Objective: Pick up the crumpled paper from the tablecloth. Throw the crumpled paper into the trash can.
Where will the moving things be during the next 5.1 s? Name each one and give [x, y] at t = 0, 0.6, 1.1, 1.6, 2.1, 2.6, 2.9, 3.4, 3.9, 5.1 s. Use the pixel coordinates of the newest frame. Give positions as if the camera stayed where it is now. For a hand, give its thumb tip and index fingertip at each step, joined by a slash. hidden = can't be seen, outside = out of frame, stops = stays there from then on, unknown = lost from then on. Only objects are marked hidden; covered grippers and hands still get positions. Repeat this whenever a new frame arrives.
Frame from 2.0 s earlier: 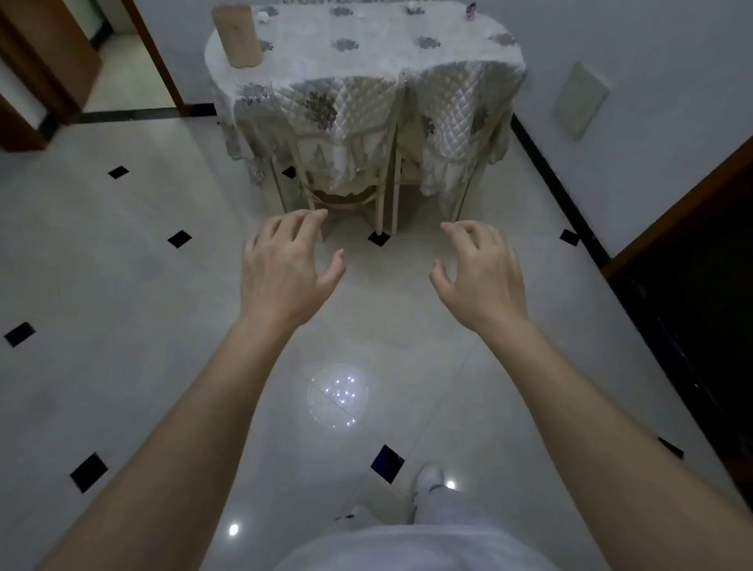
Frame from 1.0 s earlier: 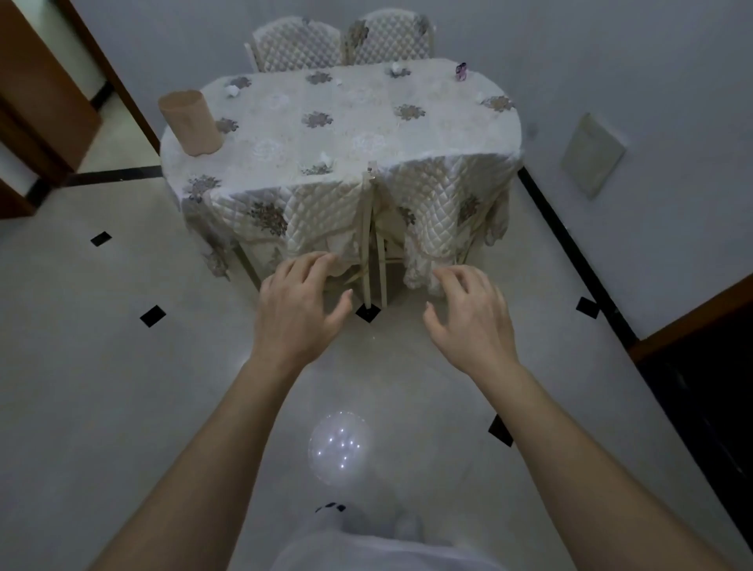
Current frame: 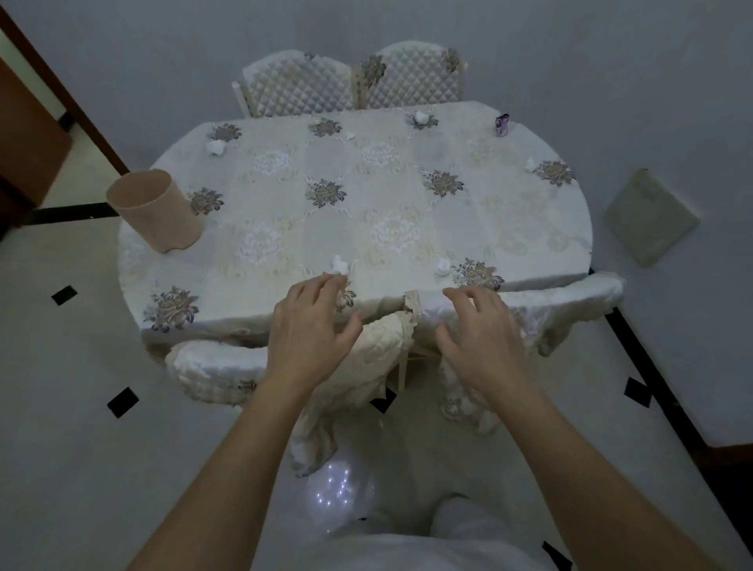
crumpled white paper ball: [340, 265] [340, 265] [340, 265] [342, 262] [348, 252] [351, 176] [338, 167] [253, 234] [113, 396] outside
crumpled white paper ball: [444, 267] [444, 267] [444, 267] [441, 264] [438, 255] [433, 168] [424, 157] [329, 206] [198, 305] outside
left hand: [353, 314]/[342, 281] [349, 243]/[335, 226] [346, 263]/[329, 254] [348, 269]/[338, 260] [352, 253]/[346, 252] [357, 176]/[353, 179] [346, 166]/[340, 174] [262, 229]/[258, 240] [124, 382]/[126, 402] outside
right hand: [447, 325]/[451, 297] [437, 242]/[434, 224] [450, 263]/[453, 248] [435, 271]/[442, 259] [431, 256]/[441, 257] [425, 171]/[430, 181] [415, 159]/[423, 172] [323, 211]/[328, 218] [192, 313]/[202, 314] outside

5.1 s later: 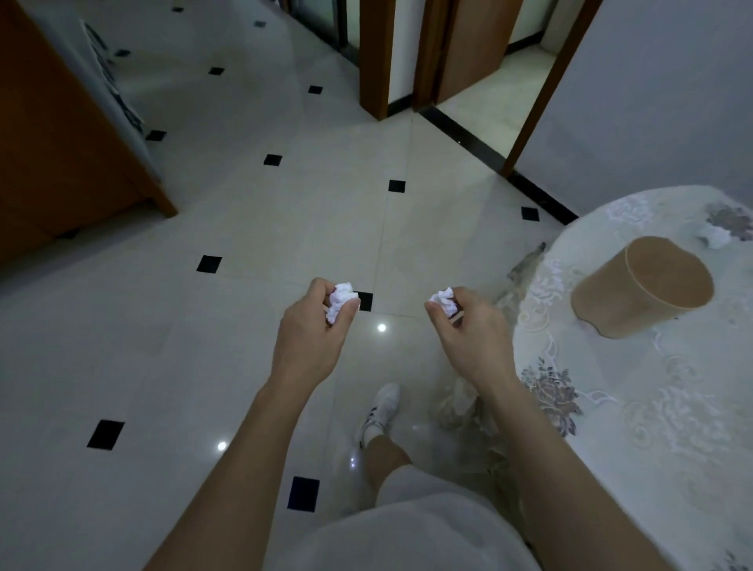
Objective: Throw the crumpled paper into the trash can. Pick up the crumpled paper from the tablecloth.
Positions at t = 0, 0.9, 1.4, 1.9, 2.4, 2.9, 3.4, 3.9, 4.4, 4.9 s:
crumpled white paper ball: [341, 300] [530, 126] [647, 149] [700, 218] [684, 249] hidden hidden hidden hidden hidden
crumpled white paper ball: [445, 301] [580, 146] [689, 172] [721, 244] [697, 255] hidden hidden hidden hidden hidden
left hand: [353, 299]/[341, 304] [540, 128]/[525, 133] [650, 152]/[646, 149] [700, 216]/[706, 213] [682, 245]/[726, 241] [730, 213]/outside outside [611, 30]/[619, 13] [628, 17]/[636, 3] [692, 6]/outside
right hand: [435, 305]/[439, 314] [570, 149]/[574, 152] [682, 175]/[678, 176] [715, 245]/[726, 253] [697, 256]/[735, 267] [742, 243]/outside outside [661, 59]/[687, 47] [662, 48]/[683, 39] [721, 40]/[743, 36]

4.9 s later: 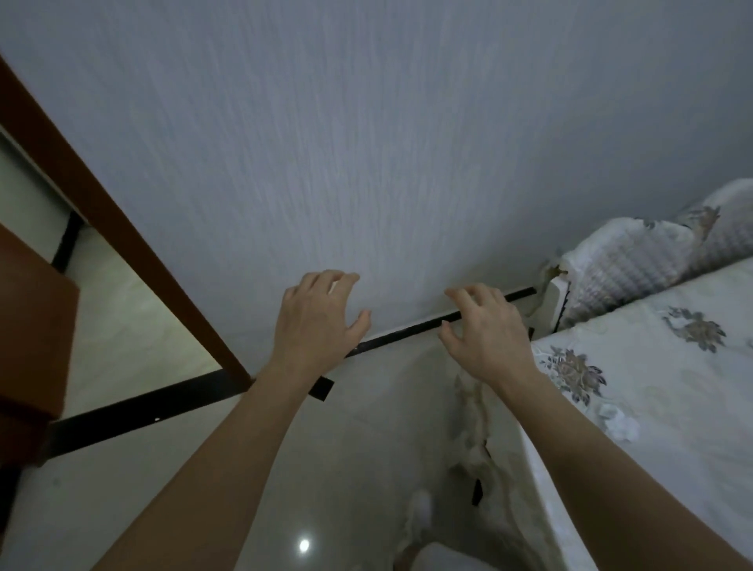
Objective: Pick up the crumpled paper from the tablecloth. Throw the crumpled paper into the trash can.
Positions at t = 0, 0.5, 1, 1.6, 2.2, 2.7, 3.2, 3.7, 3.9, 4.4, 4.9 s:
small crumpled white paper: [679, 320] [679, 320] [679, 320] [679, 320] [679, 320] [679, 320] [687, 324] [677, 315] [689, 319] outside outside
crumpled white paper ball: [616, 423] [616, 423] [616, 423] [616, 423] [616, 423] [616, 423] [627, 422] [628, 407] [652, 396] outside outside
left hand: [364, 312]/[350, 281] [421, 200]/[413, 183] [524, 155]/[523, 141] [688, 184]/[704, 179] [702, 284]/[722, 291] [678, 313]/[704, 315] [677, 324]/[689, 328] [671, 315]/[676, 316] [684, 320]/[690, 324] outside outside
right hand: [448, 325]/[453, 297] [474, 219]/[482, 205] [565, 179]/[576, 170] [705, 220]/[732, 220] [694, 366]/[727, 389] [626, 394]/[655, 443] [627, 403]/[632, 427] [632, 392]/[618, 401] [652, 385]/[636, 380] outside outside/[726, 355]

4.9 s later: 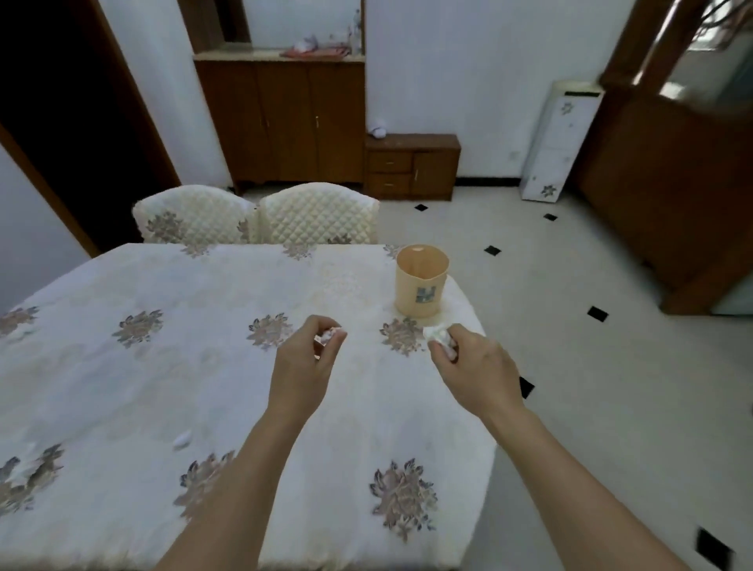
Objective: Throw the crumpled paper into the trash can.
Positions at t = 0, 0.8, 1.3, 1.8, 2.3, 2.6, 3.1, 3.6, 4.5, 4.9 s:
small crumpled white paper: [328, 336] [558, 341] [618, 286] [579, 246] [521, 180] [490, 170] [427, 179] [437, 228] hidden hidden
crumpled white paper ball: [440, 338] [663, 388] [686, 321] [629, 267] [555, 199] [520, 186] [431, 189] [410, 222] hidden hidden
left hand: [341, 333]/[340, 336] [571, 342]/[563, 344] [628, 285]/[623, 287] [586, 245]/[583, 246] [525, 179]/[523, 182] [493, 169]/[491, 170] [428, 177]/[429, 177] [436, 226]/[441, 226] [424, 247]/[401, 249] [420, 220]/[400, 225]
right hand: [439, 345]/[459, 361] [672, 391]/[687, 414] [703, 320]/[717, 335] [642, 263]/[655, 272] [563, 192]/[570, 198] [527, 178]/[536, 184] [439, 182]/[450, 180] [423, 214]/[424, 211] [419, 237]/[400, 235] [413, 211]/[394, 207]

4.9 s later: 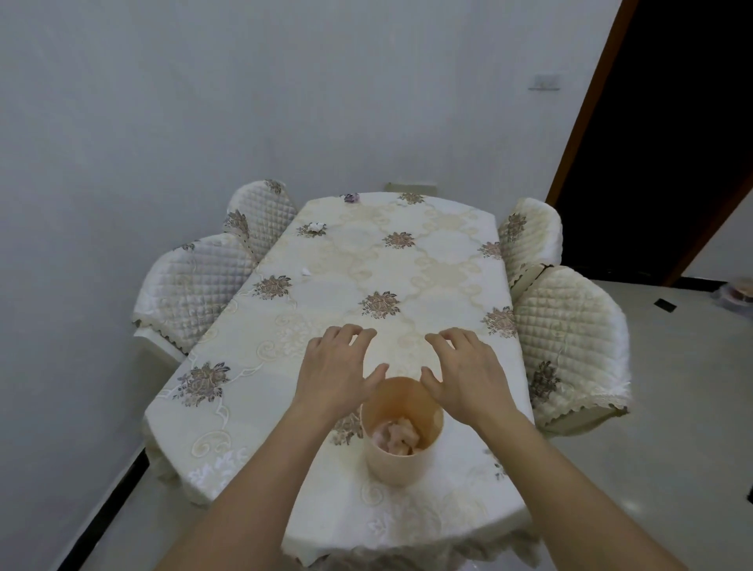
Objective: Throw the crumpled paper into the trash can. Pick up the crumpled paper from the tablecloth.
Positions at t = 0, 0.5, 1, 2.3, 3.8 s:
left hand: [385, 363]/[371, 332] [422, 321]/[408, 287] [583, 396]/[574, 356] outside [687, 182]/[670, 175]
right hand: [426, 368]/[431, 341] [486, 328]/[494, 297] [695, 451]/[717, 423] outside [709, 190]/[708, 182]

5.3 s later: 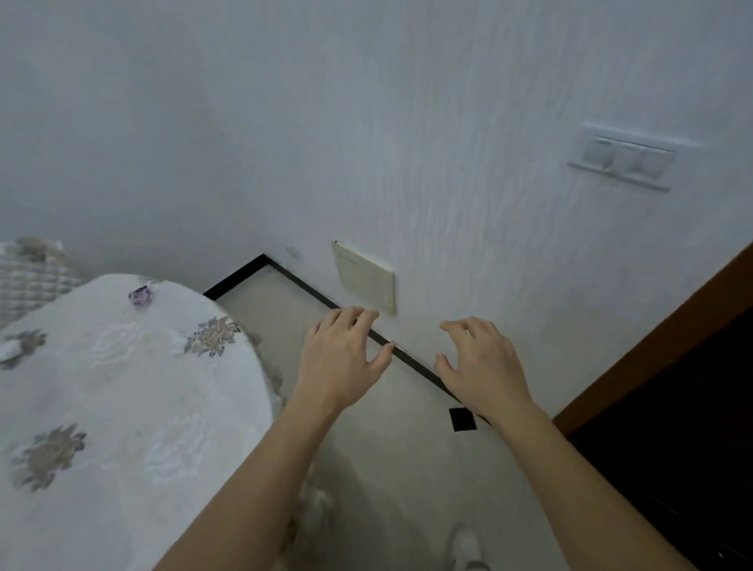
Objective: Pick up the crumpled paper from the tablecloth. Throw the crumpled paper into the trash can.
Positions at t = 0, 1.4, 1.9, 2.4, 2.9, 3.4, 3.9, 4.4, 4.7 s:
small crumpled white paper: [179, 343] [179, 343] [179, 343] [179, 343] [179, 343] [179, 343] [176, 344] [97, 321] [21, 295]
crumpled purple paper: [140, 295] [140, 295] [140, 295] [140, 295] [140, 295] [141, 298] [149, 300] [57, 290] outside
left hand: [389, 345]/[373, 315] [249, 192]/[231, 189] [175, 176]/[157, 175] [89, 232]/[66, 242] [133, 300]/[128, 317] [172, 327]/[166, 348] [181, 339]/[177, 342] [94, 312]/[98, 313] [18, 282]/[23, 289]
right hand: [444, 358]/[447, 332] [276, 191]/[271, 182] [205, 173]/[200, 168] [112, 222]/[102, 222] [108, 272]/[91, 284] [150, 291]/[131, 297] [147, 290]/[147, 291] [62, 284]/[76, 275] outside/[18, 250]

